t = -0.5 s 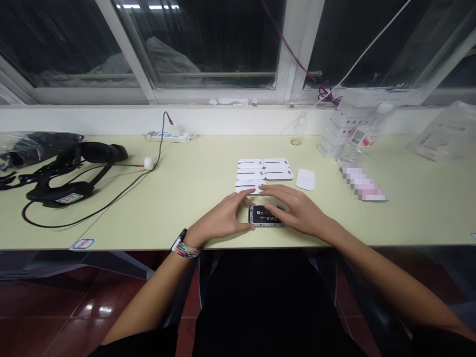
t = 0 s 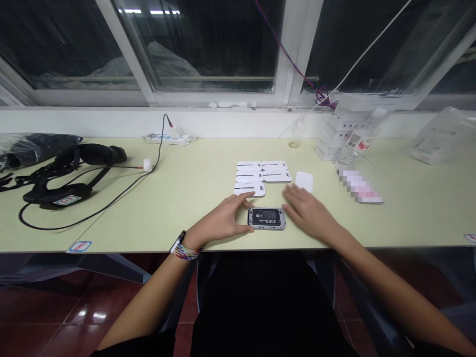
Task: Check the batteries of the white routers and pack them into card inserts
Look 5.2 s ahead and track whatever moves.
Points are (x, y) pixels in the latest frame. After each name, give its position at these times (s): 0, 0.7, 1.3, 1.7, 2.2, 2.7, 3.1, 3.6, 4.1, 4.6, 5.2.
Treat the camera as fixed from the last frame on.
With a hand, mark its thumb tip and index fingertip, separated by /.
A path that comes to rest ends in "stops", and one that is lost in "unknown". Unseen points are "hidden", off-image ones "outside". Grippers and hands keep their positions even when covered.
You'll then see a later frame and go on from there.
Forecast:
white router back cover: (304, 181) (303, 186) (266, 214) (265, 217) hidden hidden hidden hidden hidden hidden hidden
left hand: (253, 229)/(258, 194) (254, 229)/(256, 190) (253, 231)/(259, 198) (253, 229)/(259, 211) (253, 214)/(258, 207) (254, 216)/(262, 209) (251, 216)/(259, 214) (252, 216)/(258, 213) (254, 215)/(261, 209) (253, 215)/(258, 213) (261, 216)/(263, 209)
right hand: (284, 207)/(279, 192) (315, 181)/(309, 173) (279, 210)/(278, 210) (278, 228)/(271, 215) (282, 218)/(275, 212) (282, 218)/(275, 212) (283, 219)/(271, 213) (283, 217)/(271, 209) (282, 216)/(275, 209) (281, 217)/(274, 213) (281, 216)/(278, 209)

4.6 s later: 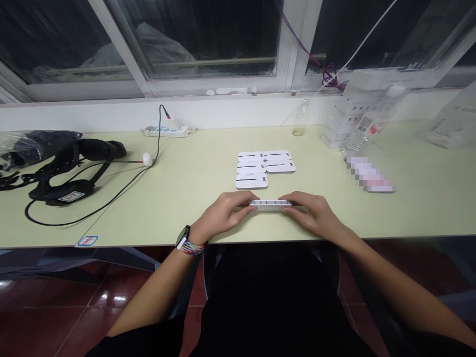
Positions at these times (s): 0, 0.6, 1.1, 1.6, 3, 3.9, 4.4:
white pocket router: (271, 205) (273, 202) (274, 209) (282, 169) (275, 153) stops
white pocket router: (280, 166) (280, 166) (280, 166) hidden (281, 177) (282, 179) (289, 205)
white pocket router: (277, 154) (277, 154) (277, 154) (277, 154) (278, 165) stops
left hand: (256, 207)/(261, 205) (264, 208)/(266, 200) (266, 209)/(269, 197) (254, 203)/(260, 187) (255, 204)/(261, 187) (256, 204)/(261, 186) (257, 206)/(262, 181)
right hand: (284, 208)/(278, 204) (285, 208)/(282, 200) (274, 222)/(266, 197) (282, 177)/(275, 165) (272, 160)/(268, 155) (284, 177)/(274, 174) (295, 209)/(284, 201)

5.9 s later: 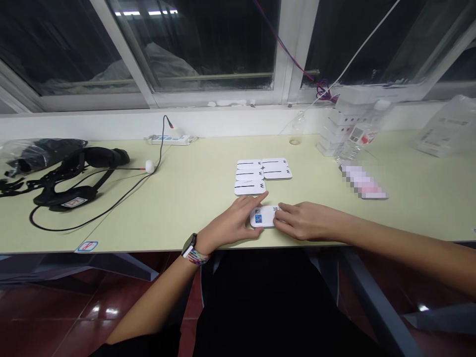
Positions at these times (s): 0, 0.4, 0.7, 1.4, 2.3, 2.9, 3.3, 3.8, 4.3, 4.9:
black battery: hidden hidden hidden (270, 215) (267, 213) (267, 214) (268, 214) (271, 211) (297, 212) (300, 213)
white router back cover: (267, 215) (269, 216) (270, 213) (315, 186) stops
left hand: (262, 229)/(271, 192) (261, 230)/(268, 192) (261, 229)/(270, 195) (262, 228)/(268, 194) (259, 227)/(260, 189) (260, 227)/(257, 185) (261, 227)/(257, 186) (260, 228)/(257, 187) (260, 229)/(260, 190) (260, 228)/(262, 195)
right hand: (286, 218)/(282, 223) (288, 226)/(272, 216) (280, 225)/(270, 205) (315, 189)/(328, 174) (262, 215)/(263, 219) (262, 217)/(263, 216) (262, 210)/(255, 210) (265, 219)/(260, 212) (310, 218)/(308, 204) (313, 218)/(309, 205)

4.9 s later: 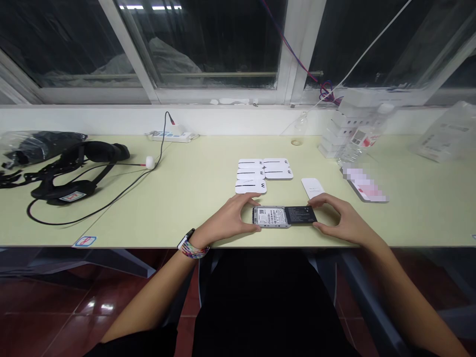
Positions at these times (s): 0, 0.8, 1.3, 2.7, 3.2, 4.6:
black battery: (300, 214) (300, 215) (301, 214) (271, 213) (268, 215) hidden
white router back cover: (313, 187) (313, 187) (313, 187) (313, 187) (313, 187) (271, 215)
left hand: (261, 228)/(263, 195) (260, 229)/(264, 198) (261, 228)/(263, 201) (263, 227)/(261, 191) (262, 227)/(260, 188) (260, 228)/(262, 207)
right hand: (314, 220)/(310, 206) (314, 221)/(309, 205) (313, 220)/(309, 205) (264, 222)/(258, 216) (269, 228)/(261, 198) (279, 210)/(272, 208)

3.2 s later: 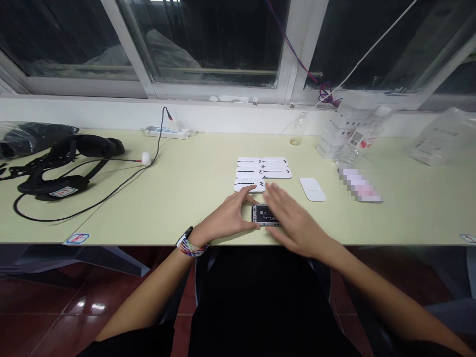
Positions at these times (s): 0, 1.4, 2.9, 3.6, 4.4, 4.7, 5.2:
white pocket router: (269, 215) (270, 216) (276, 214) (273, 216) (275, 156) stops
white router back cover: (312, 188) (270, 214) hidden hidden hidden hidden hidden
left hand: (260, 226)/(259, 187) (258, 226)/(260, 206) (260, 216)/(271, 209) (260, 212)/(267, 204) (252, 209)/(259, 192) stops
right hand: (268, 227)/(260, 196) (277, 208)/(270, 207) (289, 221)/(275, 211) (277, 229)/(270, 210) (277, 160)/(273, 156) (275, 157)/(269, 154) (278, 156)/(269, 151)

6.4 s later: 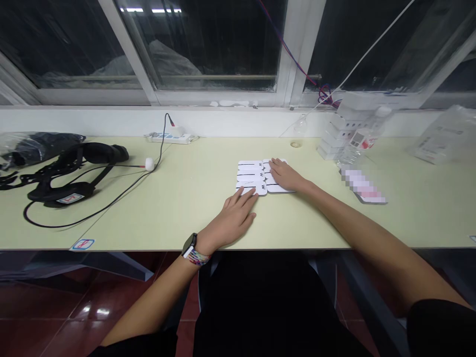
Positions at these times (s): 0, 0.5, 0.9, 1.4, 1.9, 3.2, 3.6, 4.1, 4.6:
white pocket router: (280, 186) (281, 188) (281, 188) (286, 200) (271, 211) (264, 215) stops
right hand: (268, 169)/(266, 161) (269, 170)/(267, 163) (279, 170)/(273, 164) (288, 211)/(280, 196) (280, 209)/(271, 208) (285, 218)/(275, 218) (281, 220)/(274, 227) (280, 228)/(269, 222) (279, 225)/(268, 210)

